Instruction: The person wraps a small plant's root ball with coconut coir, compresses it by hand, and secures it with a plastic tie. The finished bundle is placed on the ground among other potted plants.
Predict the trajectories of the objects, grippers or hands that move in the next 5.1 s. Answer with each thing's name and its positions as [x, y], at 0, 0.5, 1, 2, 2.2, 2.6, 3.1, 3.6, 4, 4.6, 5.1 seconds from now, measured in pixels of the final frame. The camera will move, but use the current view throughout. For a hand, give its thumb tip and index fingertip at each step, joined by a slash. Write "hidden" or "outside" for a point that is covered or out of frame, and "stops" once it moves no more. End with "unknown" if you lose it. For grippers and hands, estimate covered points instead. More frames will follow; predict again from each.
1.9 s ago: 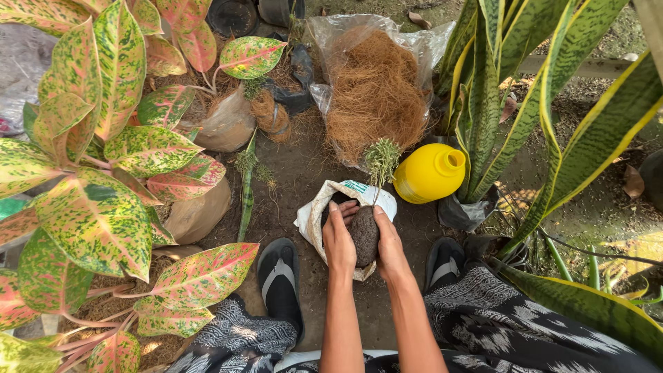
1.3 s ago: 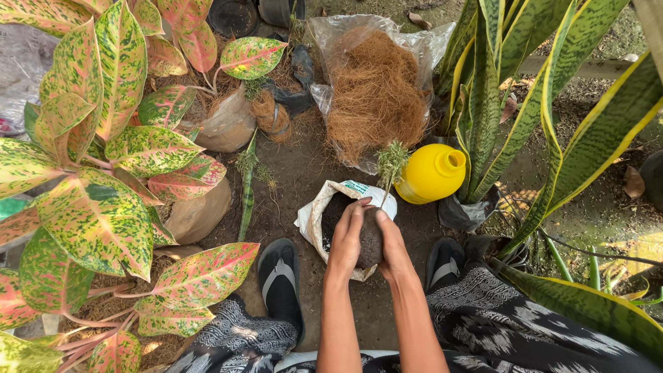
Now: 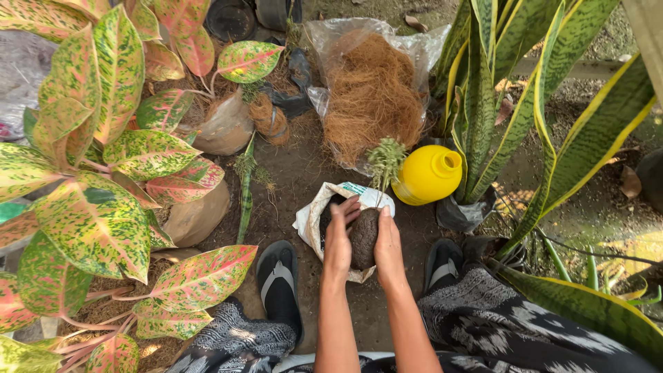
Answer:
small plant with soil root ball: [365, 232] [348, 238] [351, 241] [369, 224] [369, 214] [360, 219] [379, 222] [380, 221] [380, 222] [375, 224] [368, 229]
left hand: [332, 203]/[356, 197] [333, 209]/[350, 211] [341, 211]/[352, 213] [330, 202]/[338, 198] [340, 205]/[353, 199] [322, 205]/[353, 202] [330, 207]/[336, 203] [371, 240]/[357, 226] [351, 227]/[350, 219] [354, 231]/[360, 213] [338, 204]/[335, 198]
right hand: [388, 211]/[366, 212] [381, 218]/[376, 207] [393, 211]/[380, 206] [383, 207]/[361, 210] [392, 210]/[373, 204] [385, 201]/[364, 204] [400, 201]/[381, 206] [403, 202]/[377, 204] [402, 206]/[380, 206] [395, 209]/[375, 210] [386, 209]/[359, 213]

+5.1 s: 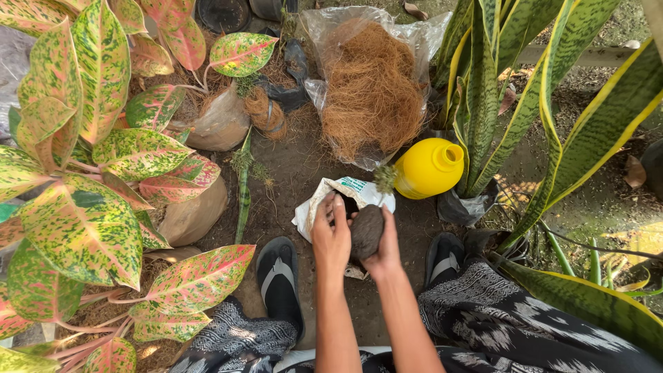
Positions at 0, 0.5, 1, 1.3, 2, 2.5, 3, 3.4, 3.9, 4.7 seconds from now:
small plant with soil root ball: [368, 227] [365, 228] [369, 226] [370, 226] [367, 223] [364, 224] [367, 223] [349, 225] [348, 227] [367, 224]
left hand: [337, 203]/[334, 196] [319, 201]/[346, 193] [324, 204]/[338, 197] [324, 204]/[334, 200] [326, 200]/[342, 194] [325, 199]/[344, 194] [335, 198]/[348, 196] [359, 208]/[357, 201] [346, 211]/[350, 202] [365, 207]/[360, 195]
right hand: [386, 206]/[358, 210] [383, 206]/[362, 211] [386, 207]/[365, 211] [388, 205]/[366, 209] [383, 201]/[364, 206] [379, 202]/[362, 207] [387, 204]/[363, 207] [401, 208]/[368, 204] [397, 201]/[366, 194] [390, 201]/[362, 204]

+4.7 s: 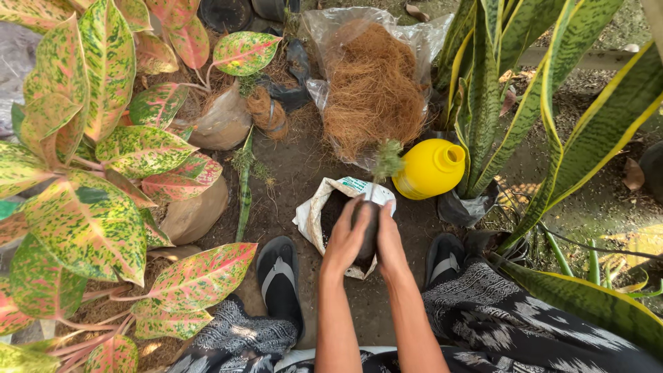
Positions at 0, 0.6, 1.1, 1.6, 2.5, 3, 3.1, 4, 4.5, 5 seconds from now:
small plant with soil root ball: [368, 224] [355, 226] [371, 229] [375, 231] [383, 228] [378, 226] [378, 226] [365, 233] stops
left hand: [366, 207]/[361, 195] [351, 208]/[349, 202] [359, 208]/[363, 203] [361, 221]/[348, 205] [351, 224]/[353, 221] [359, 223]/[361, 214] [362, 227]/[363, 218] [346, 204]/[335, 191] [358, 205]/[360, 219] [357, 204]/[355, 215]
right hand: [391, 201]/[362, 204] [398, 204]/[366, 198] [390, 207]/[366, 207] [399, 205]/[367, 217] [410, 206]/[375, 211] [401, 206]/[372, 208] [397, 206]/[366, 209] [381, 210]/[353, 218] [380, 210]/[362, 212] [385, 210]/[364, 218]

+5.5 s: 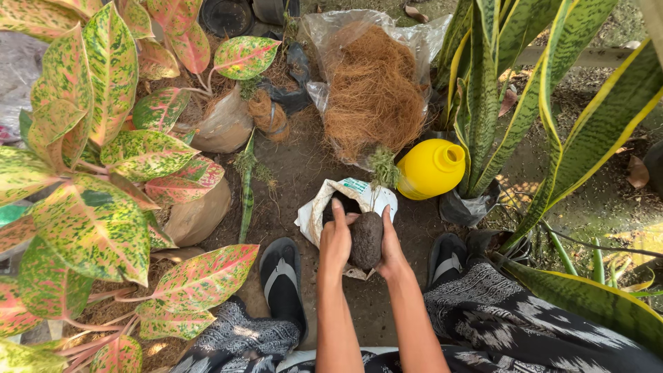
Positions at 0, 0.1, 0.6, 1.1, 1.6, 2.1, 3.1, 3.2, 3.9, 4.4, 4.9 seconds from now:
small plant with soil root ball: [367, 235] [369, 238] [367, 238] [365, 235] [366, 228] [363, 229] [356, 227] [359, 229] [351, 219] stops
left hand: [336, 203]/[356, 218] [338, 204]/[352, 220] [335, 208]/[354, 220] [341, 207]/[349, 210] [354, 206]/[361, 203] [371, 209]/[366, 214] [360, 205]/[356, 204] [355, 207]/[356, 205] [367, 210]/[360, 204] [362, 211]/[356, 202] [355, 209]/[344, 200]
right hand: [391, 209]/[358, 219] [390, 208]/[358, 220] [381, 210]/[354, 216] [374, 213]/[358, 216] [386, 208]/[360, 209] [388, 208]/[380, 204] [382, 212]/[362, 206] [379, 212]/[359, 208] [378, 221]/[376, 200] [384, 222]/[374, 199] [380, 224]/[369, 203]

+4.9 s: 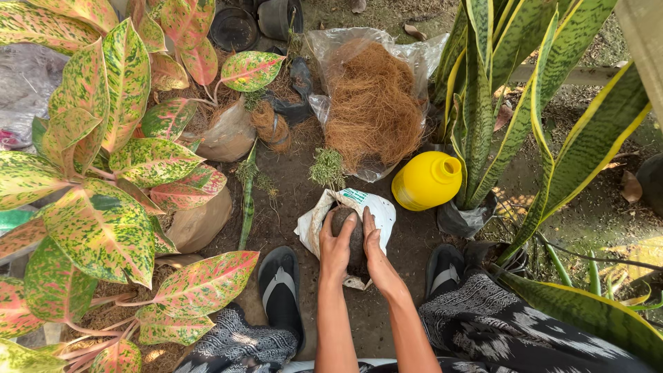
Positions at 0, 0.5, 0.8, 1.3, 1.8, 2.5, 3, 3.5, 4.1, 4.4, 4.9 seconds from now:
small plant with soil root ball: [348, 230] [360, 229] [357, 228] [348, 235] [365, 243] [379, 240] [379, 238] [377, 235] [362, 230] [372, 239] [356, 245]
left hand: [353, 216]/[343, 207] [367, 220]/[360, 203] [363, 216]/[353, 202] [344, 217]/[343, 209] [348, 213]/[354, 220] [367, 216]/[371, 219] [362, 213]/[371, 216] [367, 216]/[367, 201] [374, 223]/[358, 206] [363, 225]/[356, 210] [347, 226]/[368, 215]
right hand: [378, 230]/[367, 210] [383, 218]/[361, 219] [375, 220]/[364, 216] [368, 226]/[371, 209] [371, 219]/[371, 220] [394, 220]/[379, 223] [391, 215]/[373, 218] [397, 215]/[377, 209] [404, 213]/[375, 206] [369, 225]/[362, 221] [369, 222]/[369, 205]

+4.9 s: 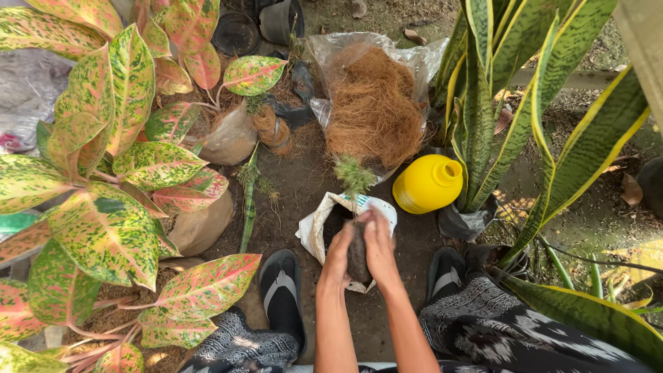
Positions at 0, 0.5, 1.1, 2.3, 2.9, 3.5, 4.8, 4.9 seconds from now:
small plant with soil root ball: [357, 246] [357, 243] [359, 236] [356, 232] [350, 241] [352, 236] [354, 232] [354, 227]
left hand: [349, 226]/[370, 216] [363, 223]/[363, 221] [313, 211]/[337, 214] [330, 215]/[350, 205] [323, 220]/[349, 210] [356, 220]/[351, 216] [364, 220]/[356, 215] [357, 210]/[350, 205]
right hand: [371, 223]/[371, 206] [389, 217]/[388, 205] [351, 225]/[356, 221] [358, 219]/[366, 207] [344, 234]/[349, 214] [381, 217]/[379, 206] [380, 213]/[368, 212] [372, 206]/[361, 205]

